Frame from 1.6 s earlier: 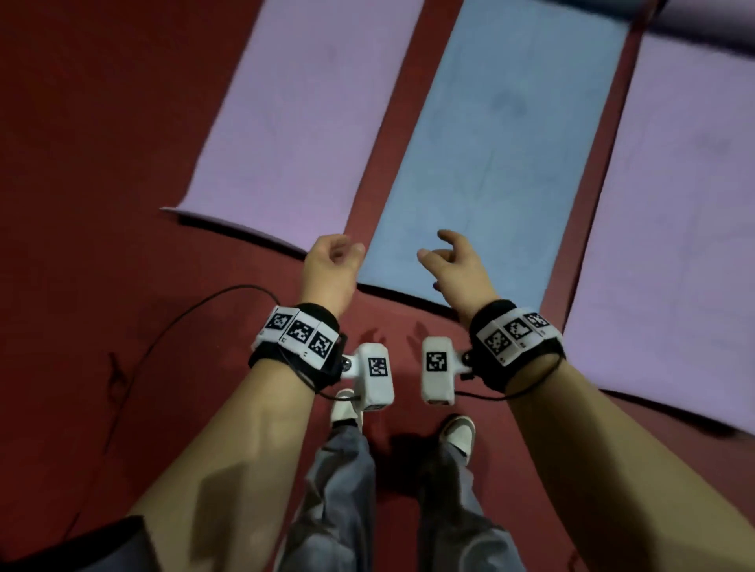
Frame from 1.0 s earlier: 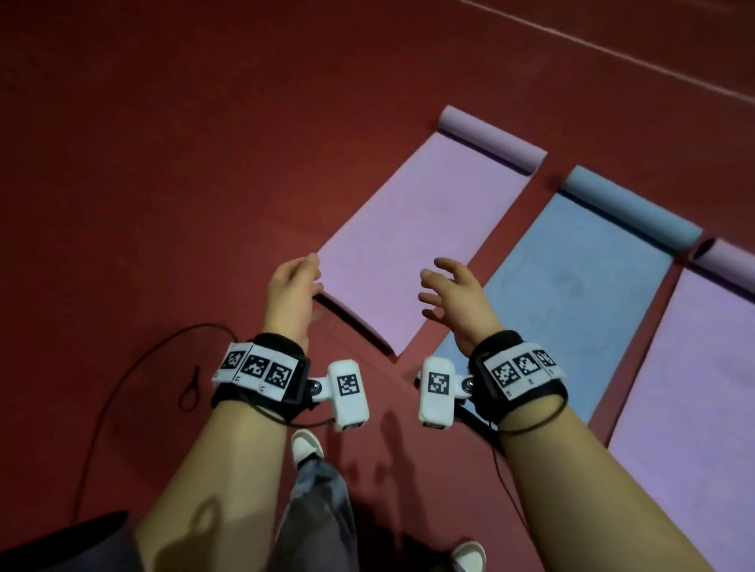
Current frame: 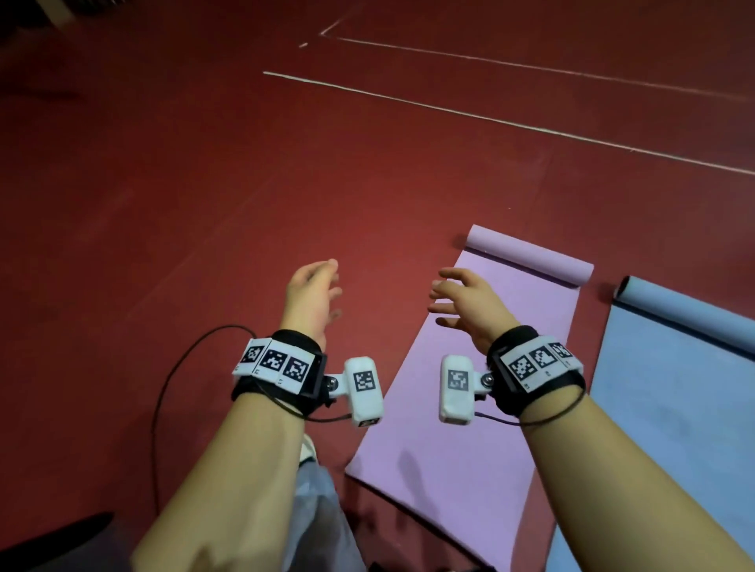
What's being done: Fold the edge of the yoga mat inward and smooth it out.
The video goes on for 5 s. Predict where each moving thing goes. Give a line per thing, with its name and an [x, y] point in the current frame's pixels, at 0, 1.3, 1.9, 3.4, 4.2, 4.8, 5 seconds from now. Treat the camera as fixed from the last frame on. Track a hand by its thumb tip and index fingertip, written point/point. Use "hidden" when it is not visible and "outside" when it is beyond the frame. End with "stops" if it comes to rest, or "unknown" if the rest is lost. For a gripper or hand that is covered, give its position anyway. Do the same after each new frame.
blue yoga mat: [672, 413] [672, 413] [672, 413] [672, 413] [672, 413] [675, 358] [678, 357]
left hand: [336, 264]/[337, 264] [436, 52]/[436, 53] [508, 28]/[507, 30] [703, 182]/[701, 182] [671, 282]/[668, 287] [668, 294]/[666, 304] [670, 289]/[667, 299]
right hand: [435, 281]/[437, 273] [471, 81]/[476, 87] [516, 61]/[520, 67] [661, 183]/[663, 184] [648, 269]/[643, 274] [638, 283]/[626, 289] [637, 282]/[624, 288]

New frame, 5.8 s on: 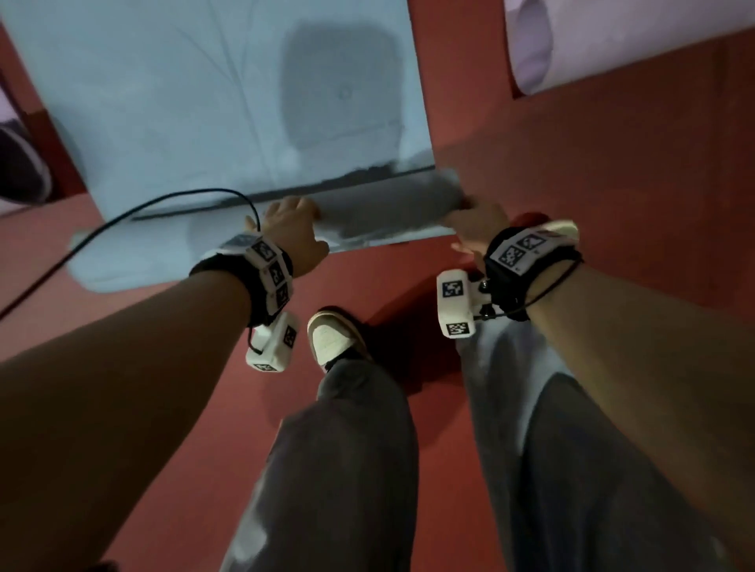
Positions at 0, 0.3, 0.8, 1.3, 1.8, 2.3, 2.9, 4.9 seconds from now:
blue yoga mat: [236, 124] [241, 160] [270, 211] [275, 218] [283, 185] [298, 194] [302, 197] [273, 184]
left hand: [321, 242]/[317, 211] [313, 291]/[304, 245] [333, 353]/[329, 328] [348, 348]/[339, 348] [336, 339]/[327, 320] [303, 352]/[275, 339] [284, 356]/[227, 336] [354, 338]/[333, 308]
right hand: [444, 221]/[442, 209] [426, 253]/[437, 250] [439, 328]/[435, 323] [413, 343]/[415, 340] [362, 338]/[377, 318] [314, 356]/[322, 337] [337, 348]/[360, 327] [411, 315]/[424, 301]

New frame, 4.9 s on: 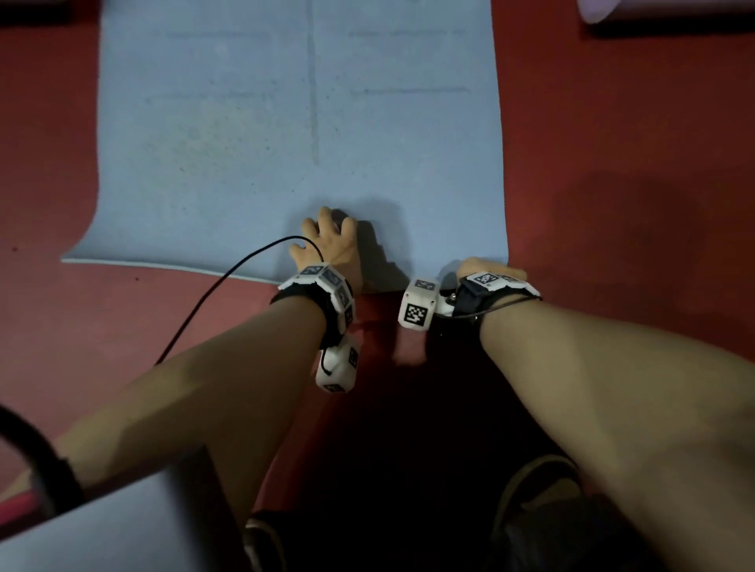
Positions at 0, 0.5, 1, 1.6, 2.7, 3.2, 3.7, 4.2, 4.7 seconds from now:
blue yoga mat: [304, 136] [311, 141] [318, 146] [312, 103] [322, 76] [323, 63] [315, 58] [314, 72] [318, 82]

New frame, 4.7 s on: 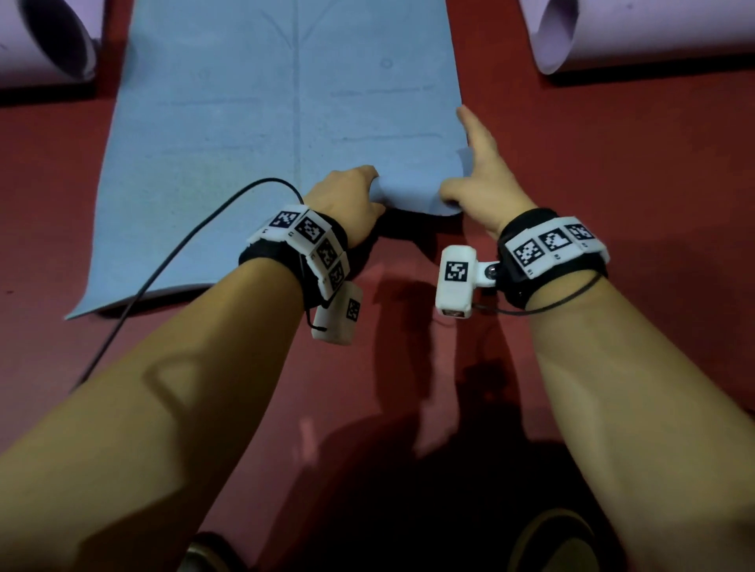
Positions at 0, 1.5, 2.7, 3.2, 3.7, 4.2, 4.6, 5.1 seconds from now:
blue yoga mat: [285, 124] [288, 124] [284, 123] [279, 127] [280, 128] [280, 131] [280, 143] [282, 148]
left hand: [379, 206]/[375, 195] [352, 226]/[362, 221] [375, 224]/[385, 206] [376, 233]/[383, 206] [368, 227]/[380, 201] [373, 236]/[380, 211] [370, 261]/[388, 252] [310, 281]/[311, 280]
right hand: [438, 197]/[458, 118] [454, 203]/[488, 200] [399, 179]/[390, 197] [402, 176]/[390, 207] [413, 178]/[396, 207] [414, 187]/[407, 208] [458, 222]/[482, 221] [365, 278]/[356, 266]

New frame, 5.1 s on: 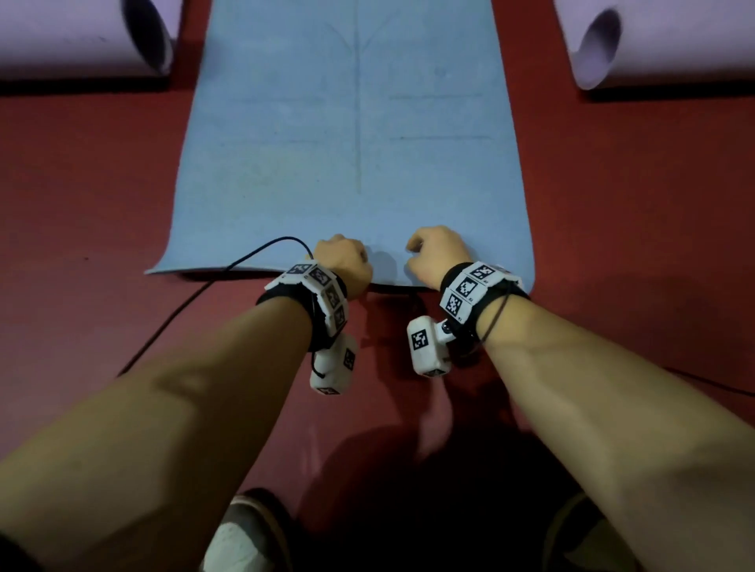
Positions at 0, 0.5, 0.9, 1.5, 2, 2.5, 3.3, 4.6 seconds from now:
blue yoga mat: [352, 139] [357, 157] [355, 160] [356, 146] [354, 150] [353, 148] [354, 151] [373, 132]
left hand: [366, 262]/[364, 263] [250, 288]/[215, 290] [241, 255]/[214, 269] [240, 189]/[246, 201] [247, 210]/[244, 223] [248, 197]/[244, 215] [233, 204]/[215, 213] [292, 229]/[301, 210]
right hand: [414, 263]/[406, 253] [310, 292]/[286, 265] [305, 270]/[279, 252] [319, 252]/[284, 225] [331, 264]/[290, 240] [337, 264]/[291, 231] [336, 267]/[287, 241] [373, 220]/[339, 202]

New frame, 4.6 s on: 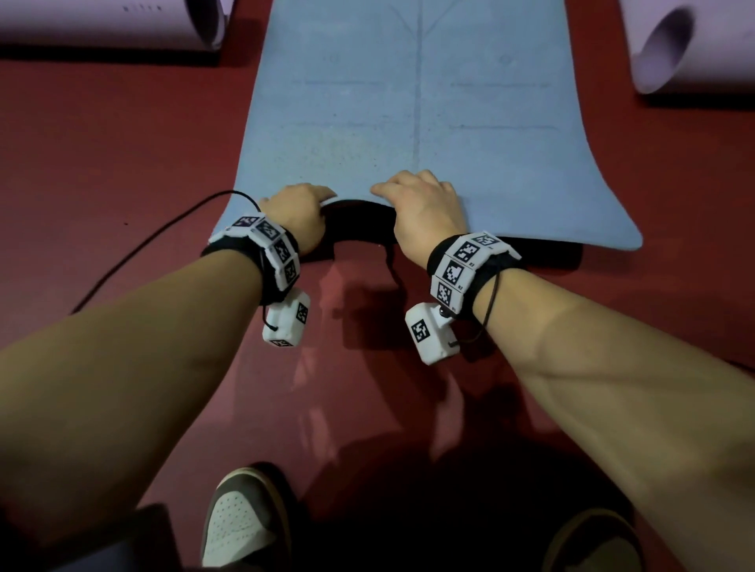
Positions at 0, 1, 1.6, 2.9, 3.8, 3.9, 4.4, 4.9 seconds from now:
blue yoga mat: [415, 120] [416, 131] [415, 131] [412, 166] [403, 187] [405, 192] outside outside
left hand: [324, 212]/[335, 194] [352, 210]/[345, 202] [350, 189]/[325, 195] [346, 259]/[321, 251] [341, 242]/[294, 226] [339, 245]/[295, 227] [393, 244]/[387, 233] unknown
right hand: [406, 210]/[373, 189] [383, 214]/[390, 204] [385, 190]/[398, 194] [415, 254]/[427, 247] [505, 245]/[536, 225] [505, 248]/[536, 226] [474, 266]/[495, 232] unknown

